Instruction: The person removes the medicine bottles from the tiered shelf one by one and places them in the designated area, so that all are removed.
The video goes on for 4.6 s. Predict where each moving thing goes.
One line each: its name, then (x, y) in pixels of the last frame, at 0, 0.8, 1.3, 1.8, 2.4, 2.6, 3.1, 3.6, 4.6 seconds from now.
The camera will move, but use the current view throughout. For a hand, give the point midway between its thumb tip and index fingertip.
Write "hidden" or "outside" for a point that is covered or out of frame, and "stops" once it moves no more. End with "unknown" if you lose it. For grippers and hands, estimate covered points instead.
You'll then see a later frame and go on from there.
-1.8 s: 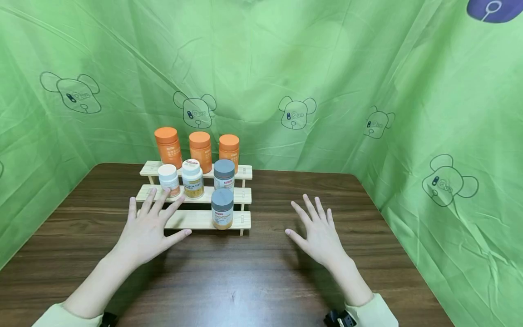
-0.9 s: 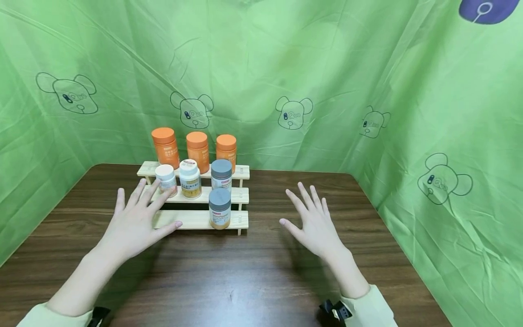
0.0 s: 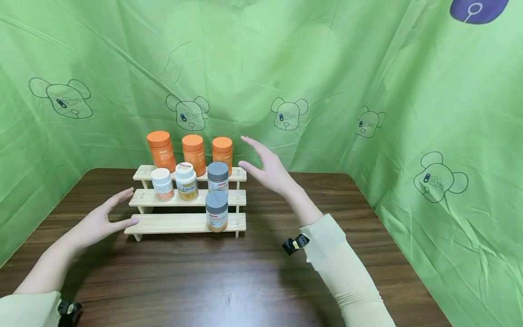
small orange bottle: (222, 153) (222, 153) (221, 153) (222, 154) (230, 155) (233, 154) (244, 153) (264, 156) (268, 173)
left hand: (129, 205) (125, 215) (129, 223) stops
right hand: (239, 149) (221, 143) (219, 142) (219, 143) (228, 140) (232, 139) (246, 138) (266, 143) (272, 162)

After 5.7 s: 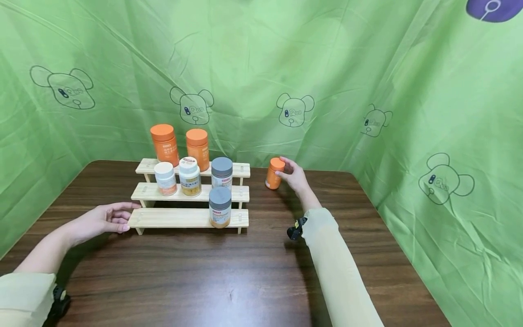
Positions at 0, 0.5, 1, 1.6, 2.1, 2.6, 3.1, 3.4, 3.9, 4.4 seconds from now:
right hand: (276, 165) (282, 160) (279, 148) (261, 134) (240, 123) (219, 119) (205, 124) (198, 128) (194, 135) (194, 136)

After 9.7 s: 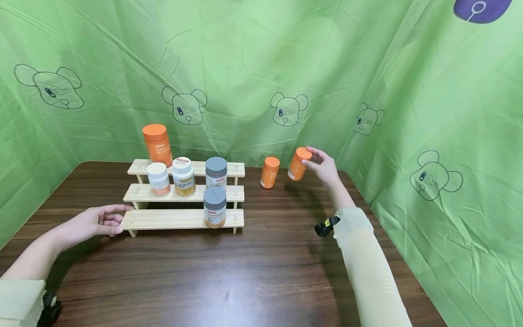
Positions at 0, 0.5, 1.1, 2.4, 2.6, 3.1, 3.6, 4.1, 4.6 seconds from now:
small orange bottle: (299, 163) (294, 171) (290, 174) stops
right hand: (303, 154) (299, 162) (294, 165) (297, 160) (294, 157) (285, 147) (269, 133) (241, 121) (210, 115)

